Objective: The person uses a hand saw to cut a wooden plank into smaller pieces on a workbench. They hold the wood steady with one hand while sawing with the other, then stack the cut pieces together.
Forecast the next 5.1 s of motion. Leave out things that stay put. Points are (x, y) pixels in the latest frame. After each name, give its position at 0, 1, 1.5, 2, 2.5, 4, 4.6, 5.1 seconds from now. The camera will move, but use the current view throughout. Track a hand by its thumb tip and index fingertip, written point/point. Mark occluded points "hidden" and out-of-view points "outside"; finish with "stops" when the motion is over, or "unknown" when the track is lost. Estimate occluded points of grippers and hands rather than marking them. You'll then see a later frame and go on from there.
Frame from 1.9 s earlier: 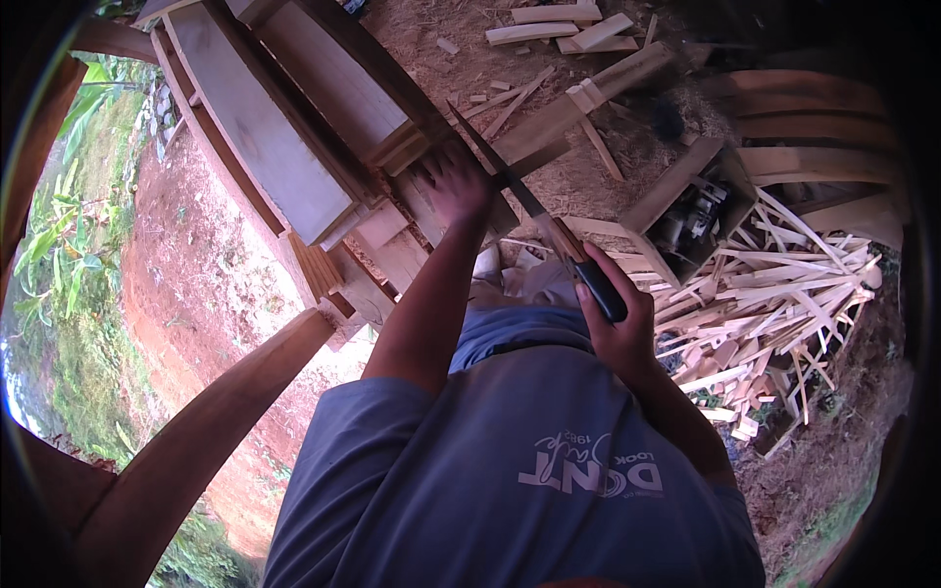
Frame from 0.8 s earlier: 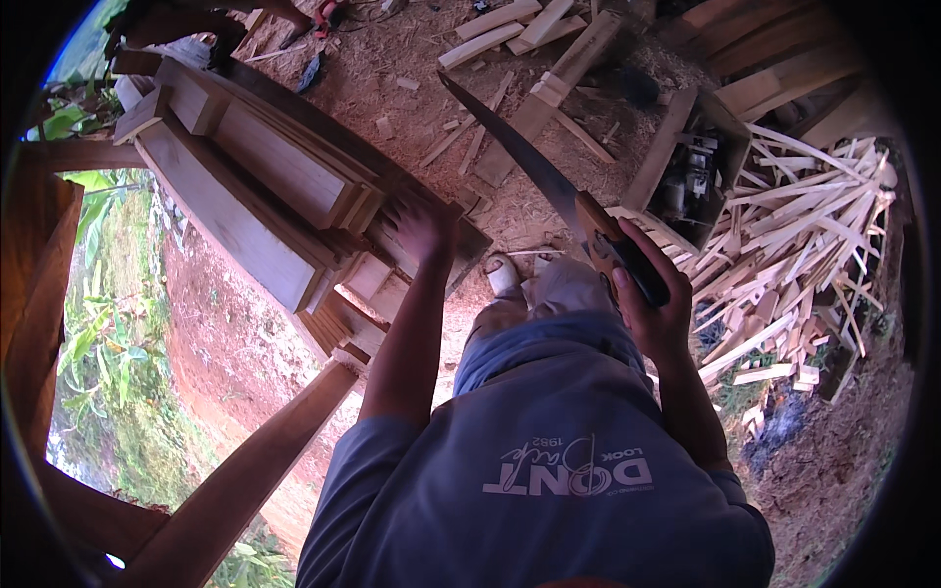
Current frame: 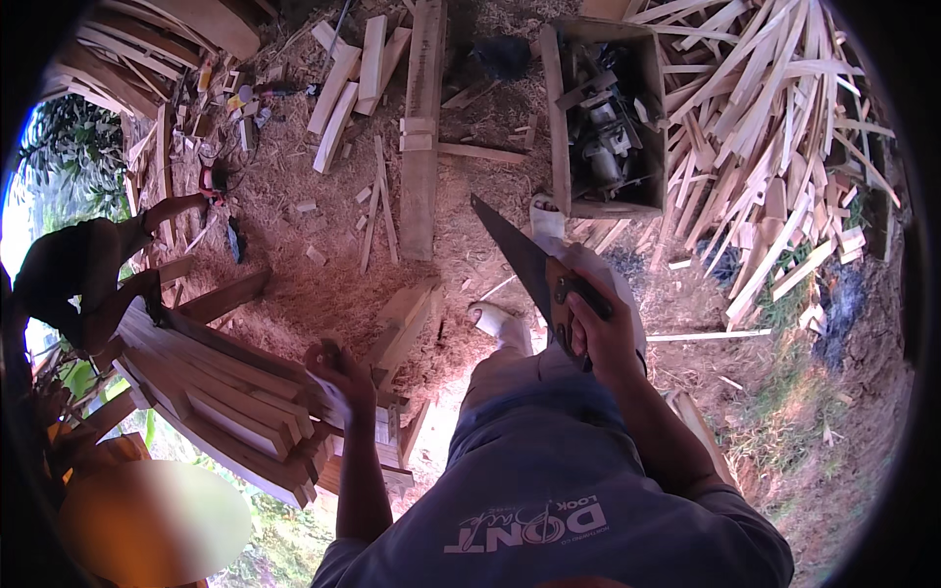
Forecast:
hand saw with dark blade: (538, 276) (572, 279) (559, 233) (434, 328) (351, 576) outside (386, 501) (395, 479)
small bunch of short wooden slats: hidden (527, 130) (515, 177) (473, 272) (388, 375) (383, 436) (357, 476) (332, 476)
left hand: (348, 347)/(323, 340) (532, 142)/(522, 141) (523, 169)/(525, 173) (473, 274)/(487, 263) (360, 368)/(388, 346) (360, 435)/(381, 410) (343, 470)/(347, 466) (323, 469)/(327, 472)
right hand: (573, 299)/(575, 275) (615, 270)/(608, 271) (603, 272)/(599, 262) (509, 283)/(520, 247) (428, 405)/(426, 352) (419, 465)/(412, 423) (464, 399)/(465, 358) (476, 378)/(480, 337)

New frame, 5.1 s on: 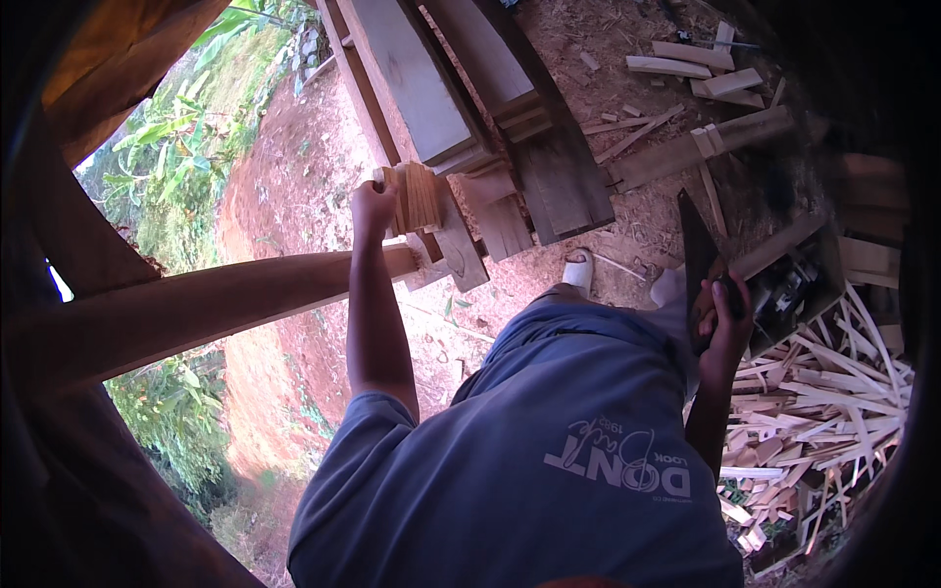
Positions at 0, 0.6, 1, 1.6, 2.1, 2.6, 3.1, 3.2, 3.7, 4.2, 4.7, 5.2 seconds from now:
hand saw with dark blade: (700, 265) (723, 225) (412, 135) (500, 187) (497, 200) (504, 187) (456, 197) stops
small bunch of short wooden slats: (387, 198) (391, 189) (369, 231) (405, 275) (397, 294) (447, 258) (524, 211) (537, 209) (566, 194) stops
left hand: (395, 183)/(384, 191) (401, 186)/(383, 190) (369, 216)/(367, 214) (408, 263)/(404, 251) (400, 280)/(397, 262) (446, 238)/(452, 233) (525, 195)/(530, 192) (540, 190)/(548, 186) (569, 170)/(576, 170) (573, 163)/(578, 165) stops
right hand: (719, 284)/(730, 271) (701, 286)/(727, 250) (617, 252)/(591, 195) (588, 261)/(582, 212) (492, 253)/(487, 203) (472, 241)/(472, 219) (557, 239)/(554, 215) (568, 240)/(566, 214) (594, 228)/(590, 203) (596, 220)/(592, 196) (602, 220)/(599, 197) (601, 227)/(598, 201)

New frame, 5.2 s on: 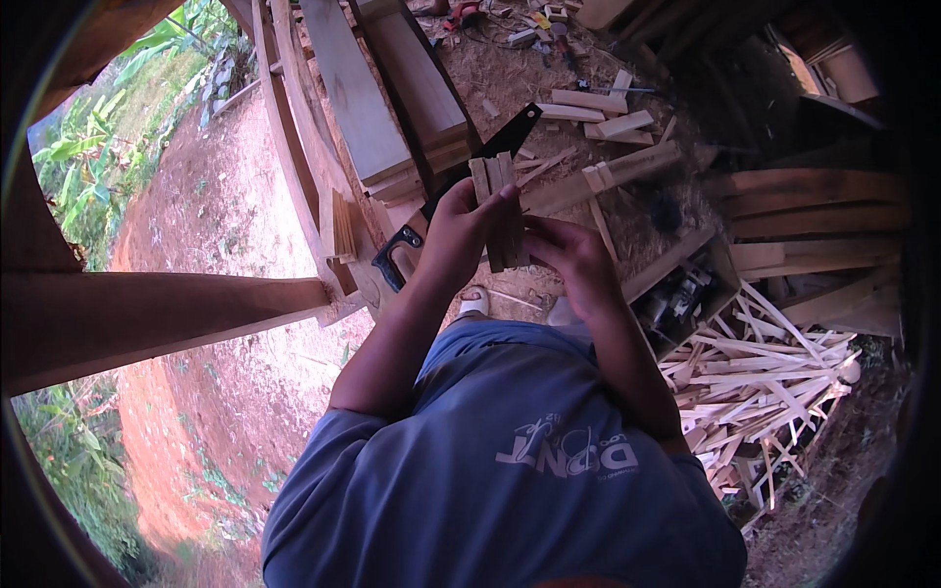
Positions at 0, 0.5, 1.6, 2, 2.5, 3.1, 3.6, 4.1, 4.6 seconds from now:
small bunch of short wooden slats: (500, 212) (497, 206) (505, 207) (496, 208) (492, 207) (486, 213) (476, 226) (447, 242) (439, 245)
left hand: (507, 185)/(509, 192) (498, 178)/(503, 186) (497, 176)/(510, 181) (487, 174)/(501, 173) (485, 175)/(499, 179) (484, 179)/(490, 190) (475, 197)/(483, 204) (427, 214)/(448, 219) (414, 215)/(437, 214)
right hand: (527, 241)/(520, 221) (513, 240)/(513, 220) (518, 245)/(518, 219) (514, 246)/(513, 221) (509, 243)/(508, 222) (498, 249)/(500, 230) (485, 265)/(490, 245) (489, 281)/(491, 249) (475, 272)/(487, 238)

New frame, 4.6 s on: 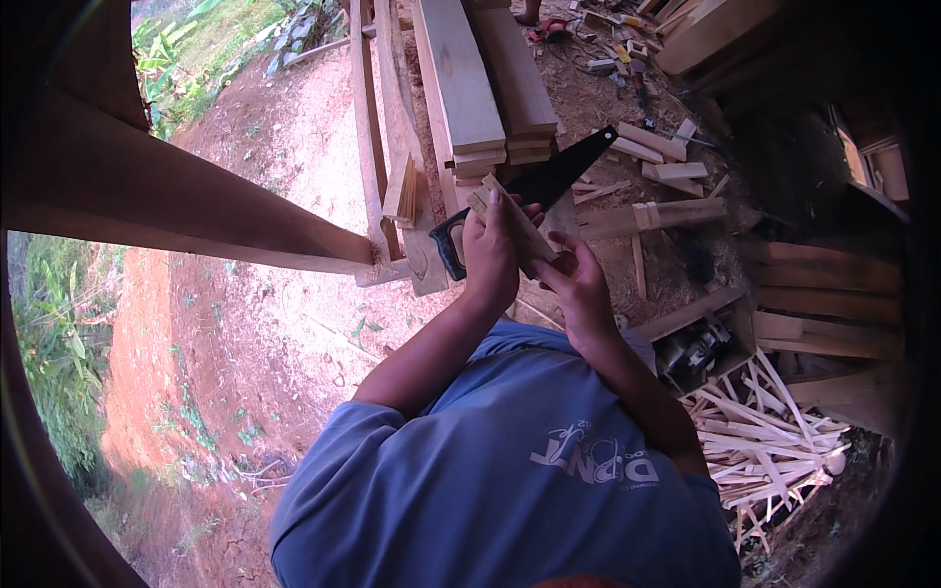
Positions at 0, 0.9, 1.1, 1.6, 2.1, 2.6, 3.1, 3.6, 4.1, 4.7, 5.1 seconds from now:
small bunch of short wooden slats: (506, 229) (373, 172) (376, 178) (380, 179) (375, 179) (371, 176) (360, 174) hidden hidden hidden hidden
single short pale wooden strip: (522, 223) (591, 288) (590, 279) (557, 228) (549, 230) (543, 229) (701, 307) (551, 435) hidden hidden hidden
left hand: (491, 194)/(510, 200) (385, 172)/(365, 166) (389, 176)/(369, 170) (393, 177)/(374, 170) (392, 177)/(370, 174) (387, 173)/(367, 172) (377, 178)/(353, 158) (391, 156)/(366, 141) (407, 147)/(385, 134) (408, 145)/(394, 145) (373, 157)/(383, 172)
right hand: (535, 263)/(549, 235) (607, 319)/(623, 293) (604, 310)/(622, 285) (574, 253)/(586, 226) (567, 256)/(576, 231) (556, 255)/(566, 239) (686, 325)/(683, 316) (559, 433)/(549, 426) (689, 482)/(692, 477) (569, 405)/(561, 412) (605, 400)/(599, 400)

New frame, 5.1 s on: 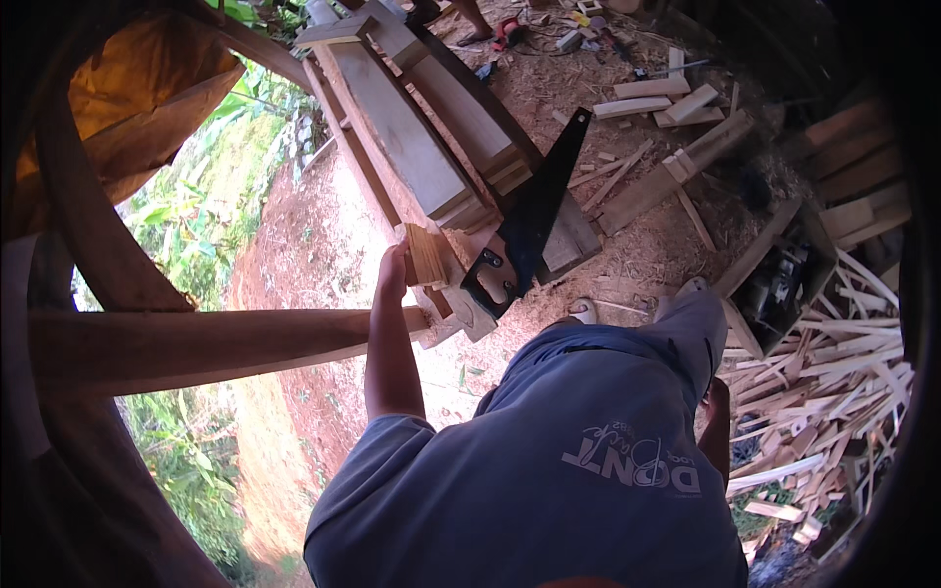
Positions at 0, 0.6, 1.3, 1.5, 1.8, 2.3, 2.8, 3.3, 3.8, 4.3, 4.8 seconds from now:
thick stack of cut wooden slats: (423, 256) (444, 252) (429, 249) (414, 275) (481, 291) (575, 282) (602, 258) (605, 257) stops
left hand: (403, 235)/(418, 243) (438, 232)/(446, 248) (426, 243)/(433, 228) (380, 278)/(414, 248) (427, 284)/(487, 247) (533, 263)/(573, 255) (590, 260)/(588, 238) (597, 261)/(590, 248) (601, 261)/(597, 248) (599, 253)/(600, 250) (597, 246)/(597, 246)
right hand: (706, 374)/(701, 376) (715, 389)/(710, 391) (748, 366)/(744, 367) (752, 305)/(754, 296) (575, 274)/(577, 226) (583, 291)/(574, 276) (601, 277)/(608, 252) (606, 273)/(612, 251) stops

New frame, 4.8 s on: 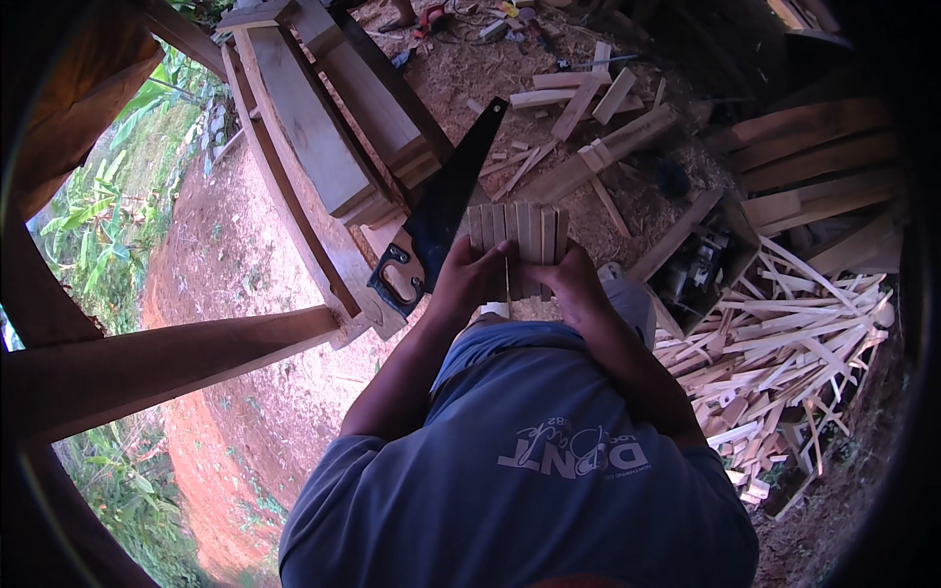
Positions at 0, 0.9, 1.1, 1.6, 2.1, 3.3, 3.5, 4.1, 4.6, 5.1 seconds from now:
left hand: (503, 240)/(503, 239) (508, 240)/(504, 230) (509, 242)/(502, 227) (513, 244)/(502, 233) (516, 242)/(506, 230) (518, 245)/(508, 234) (518, 245)/(508, 235) (516, 243)/(503, 231) (519, 251)/(507, 237) (519, 251)/(514, 241)

